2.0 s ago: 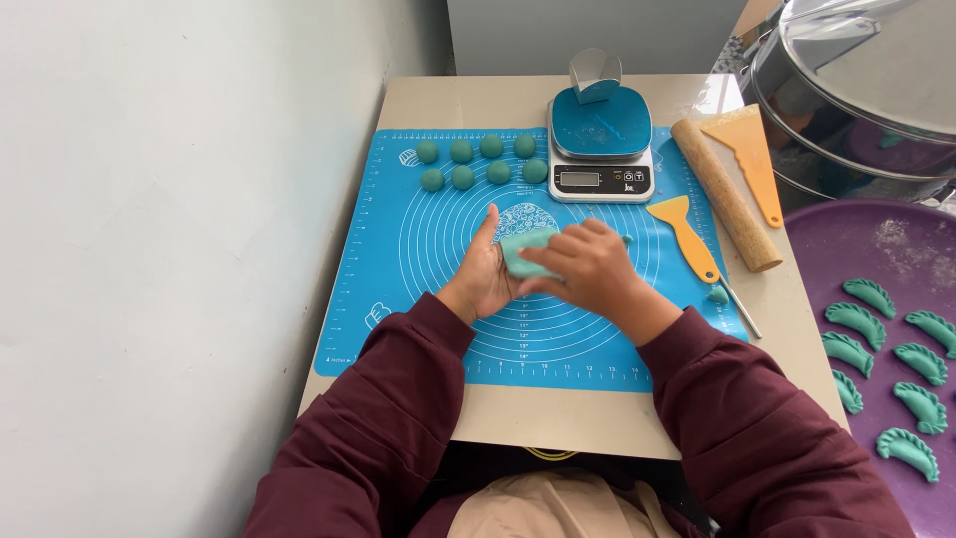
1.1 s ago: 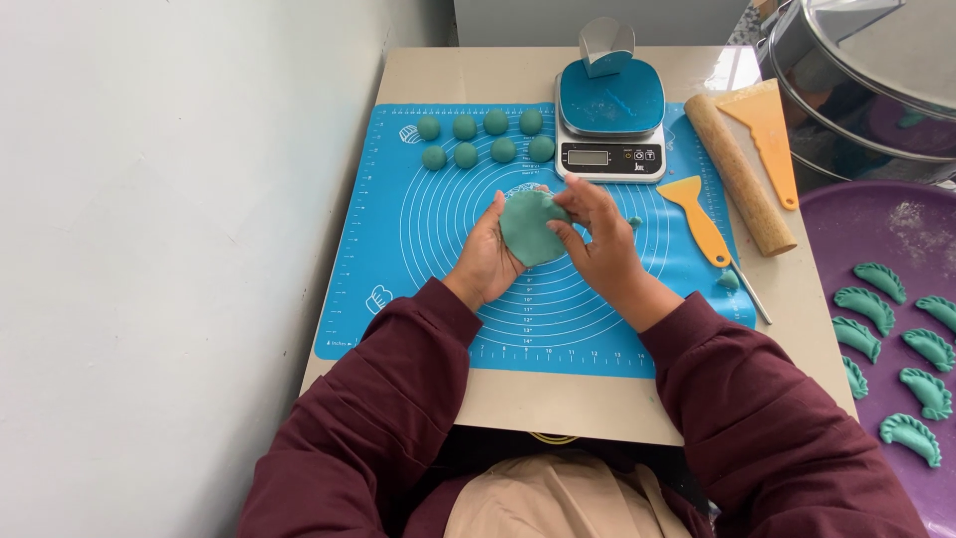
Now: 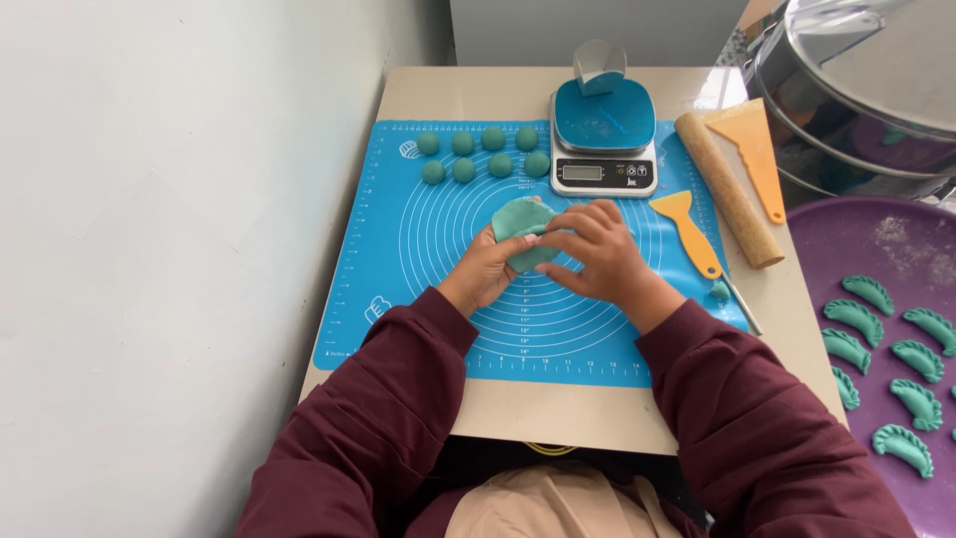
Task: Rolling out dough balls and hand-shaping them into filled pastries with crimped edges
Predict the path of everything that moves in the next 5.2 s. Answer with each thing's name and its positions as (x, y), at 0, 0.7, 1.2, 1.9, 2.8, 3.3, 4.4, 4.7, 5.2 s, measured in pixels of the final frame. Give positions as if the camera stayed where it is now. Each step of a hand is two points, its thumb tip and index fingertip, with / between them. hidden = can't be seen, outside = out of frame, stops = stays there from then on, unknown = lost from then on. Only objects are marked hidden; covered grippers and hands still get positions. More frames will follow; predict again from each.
green dough wrapper: (524, 233) (522, 233) (527, 237) (535, 240) (541, 253) (530, 245) (539, 243) stops
small green dough filling piece: (533, 232) (528, 233) (529, 240) (543, 240) (537, 253) (528, 251) hidden hidden hidden
left hand: (530, 234)/(537, 203) (519, 218)/(536, 202) (507, 211)/(542, 205) (534, 234)/(542, 211) (525, 224)/(557, 225) (522, 223)/(556, 224) (552, 251)/(565, 229) (560, 268)/(564, 227) (557, 257)/(567, 233)
right hand: (536, 266)/(544, 241) (532, 270)/(530, 251) (535, 248)/(536, 230) (556, 237)/(563, 212) (545, 284)/(553, 246) (533, 264)/(541, 255) (543, 236)/(551, 226) stops

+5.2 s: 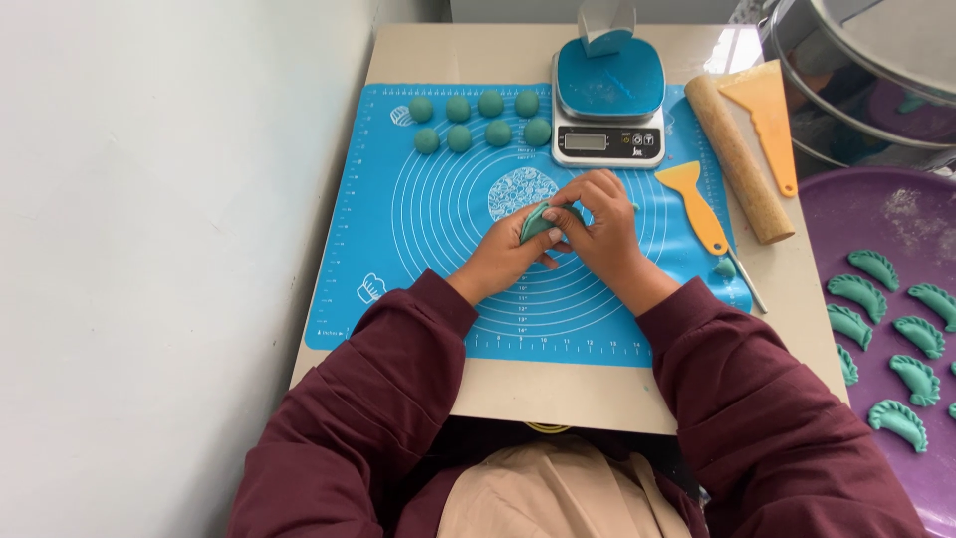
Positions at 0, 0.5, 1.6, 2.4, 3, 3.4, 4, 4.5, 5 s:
green dough wrapper: (541, 221) (544, 220) (546, 220) (546, 212) (540, 210) (527, 209) (535, 204) stops
left hand: (557, 232)/(568, 206) (553, 226)/(557, 192) (547, 217)/(545, 178) (538, 207)/(548, 184) (536, 206)/(549, 200) (542, 211)/(545, 208) (546, 222)/(534, 195) (542, 215)/(535, 196) (539, 209)/(537, 190)
right hand: (544, 211)/(556, 205) (547, 218)/(548, 209) (554, 200)/(547, 202) (564, 192)/(556, 192) (559, 196)/(555, 194) (550, 204)/(558, 210) (559, 193)/(566, 201) (555, 200)/(563, 206) (550, 202)/(560, 211)

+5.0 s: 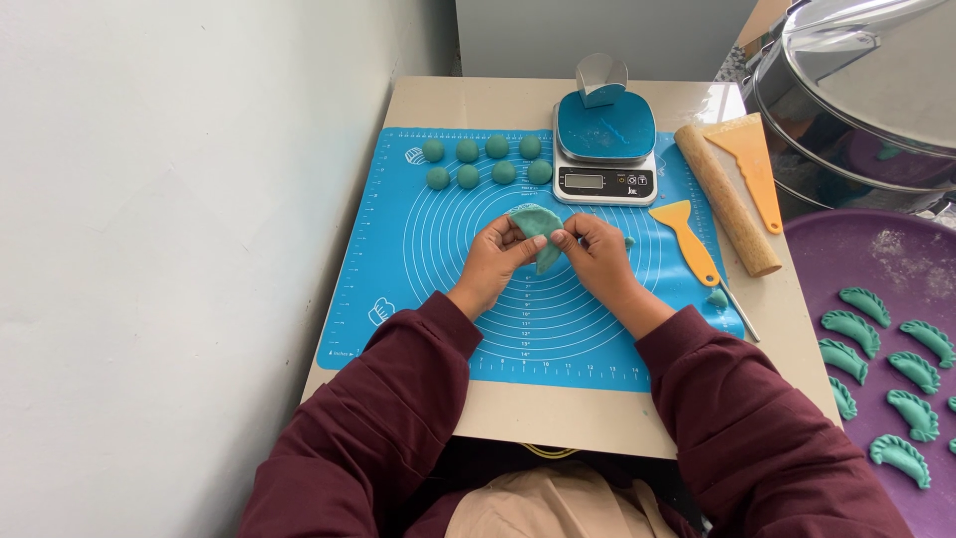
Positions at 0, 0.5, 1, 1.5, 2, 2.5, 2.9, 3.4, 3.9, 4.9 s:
green dough wrapper: (541, 232) (545, 244) (553, 249) (533, 225) (545, 236) (548, 239) (550, 244) (549, 250) (548, 250) (540, 245)
left hand: (541, 238)/(540, 222) (550, 251)/(551, 231) (556, 262)/(558, 236) (532, 233)/(531, 212) (542, 246)/(541, 218) (547, 250)/(541, 213) (551, 257)/(547, 215) (559, 268)/(556, 235) (561, 263)/(557, 248) (533, 231)/(544, 211)
right hand: (551, 232)/(561, 241) (556, 227)/(566, 234) (556, 228)/(564, 232) (598, 210)/(574, 236) (597, 206)/(584, 198) (571, 216)/(573, 206) (556, 223)/(557, 228) (552, 230)/(556, 239) (549, 233)/(555, 240) (556, 227)/(559, 230)

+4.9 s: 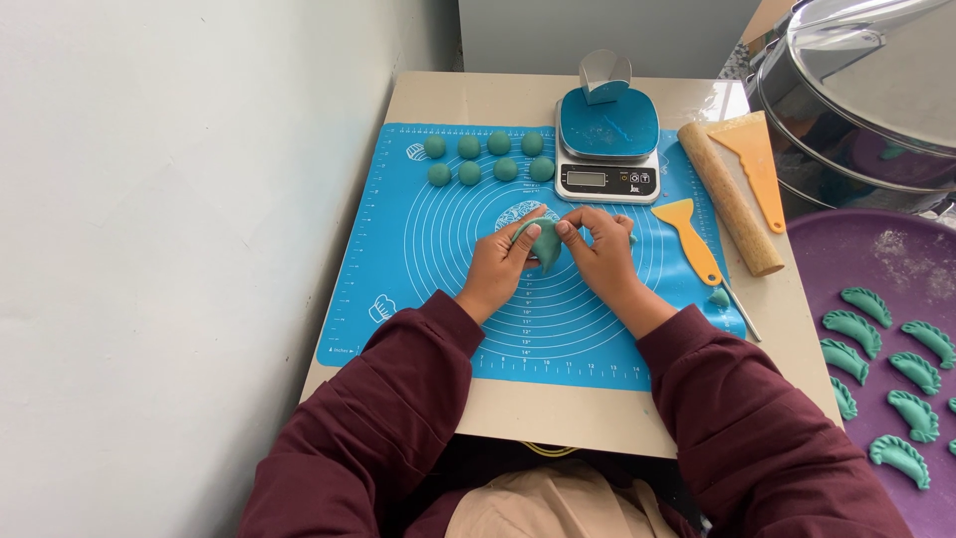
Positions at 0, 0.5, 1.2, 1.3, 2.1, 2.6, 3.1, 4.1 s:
left hand: (536, 229)/(547, 208) (539, 235)/(549, 217) (537, 229)/(554, 226) (543, 236)/(553, 232) (541, 236)/(538, 215) (535, 232)/(539, 220) (531, 226)/(543, 226) (550, 252)/(539, 221)

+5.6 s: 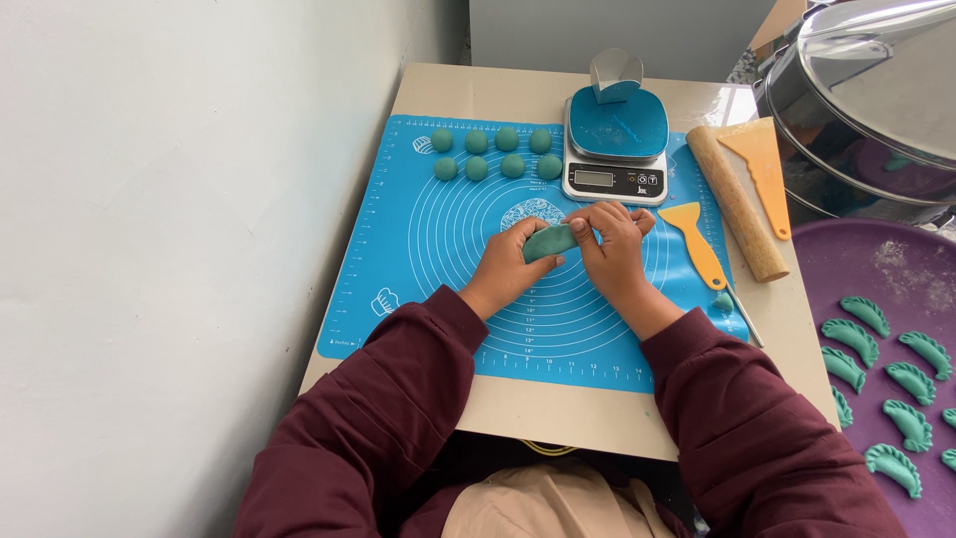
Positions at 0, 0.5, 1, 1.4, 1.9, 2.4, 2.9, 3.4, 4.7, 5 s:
left hand: (563, 263)/(553, 244) (562, 262)/(553, 244) (565, 260)/(556, 244) (566, 258)/(556, 246) (558, 239)/(558, 232) (567, 259)/(565, 240) (569, 266)/(567, 239) (568, 272)/(572, 245) (559, 246)/(558, 226) (562, 244)/(559, 219)

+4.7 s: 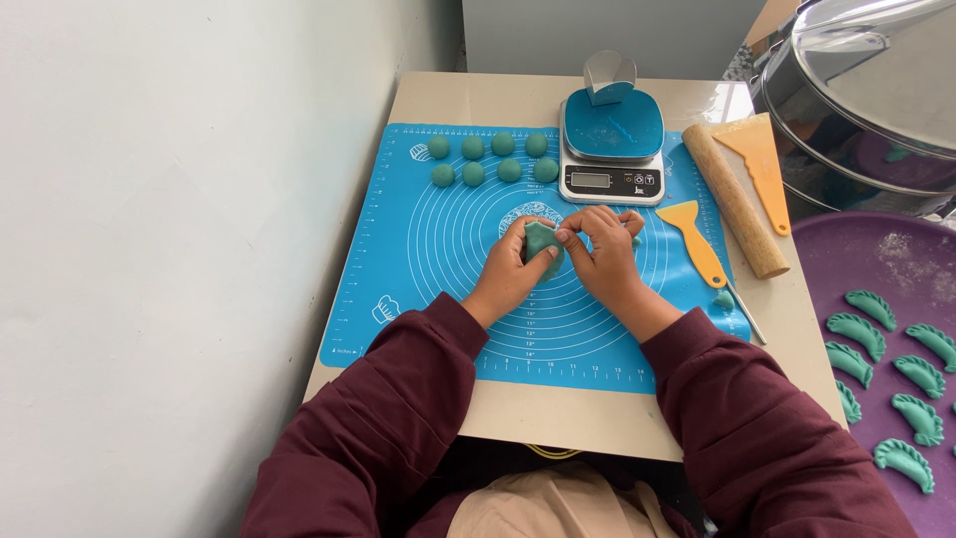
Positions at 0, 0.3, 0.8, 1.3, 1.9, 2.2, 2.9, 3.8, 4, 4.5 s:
green dough wrapper: (542, 247) (542, 245) (551, 236) (549, 235) (548, 240) (552, 243) (558, 250) stops
left hand: (554, 250)/(553, 229) (557, 248)/(554, 223) (555, 245)/(553, 227) (555, 242)/(555, 231) (556, 246)/(556, 234) (558, 250)/(559, 237) (561, 251)/(561, 243) (571, 271)/(568, 249) stops

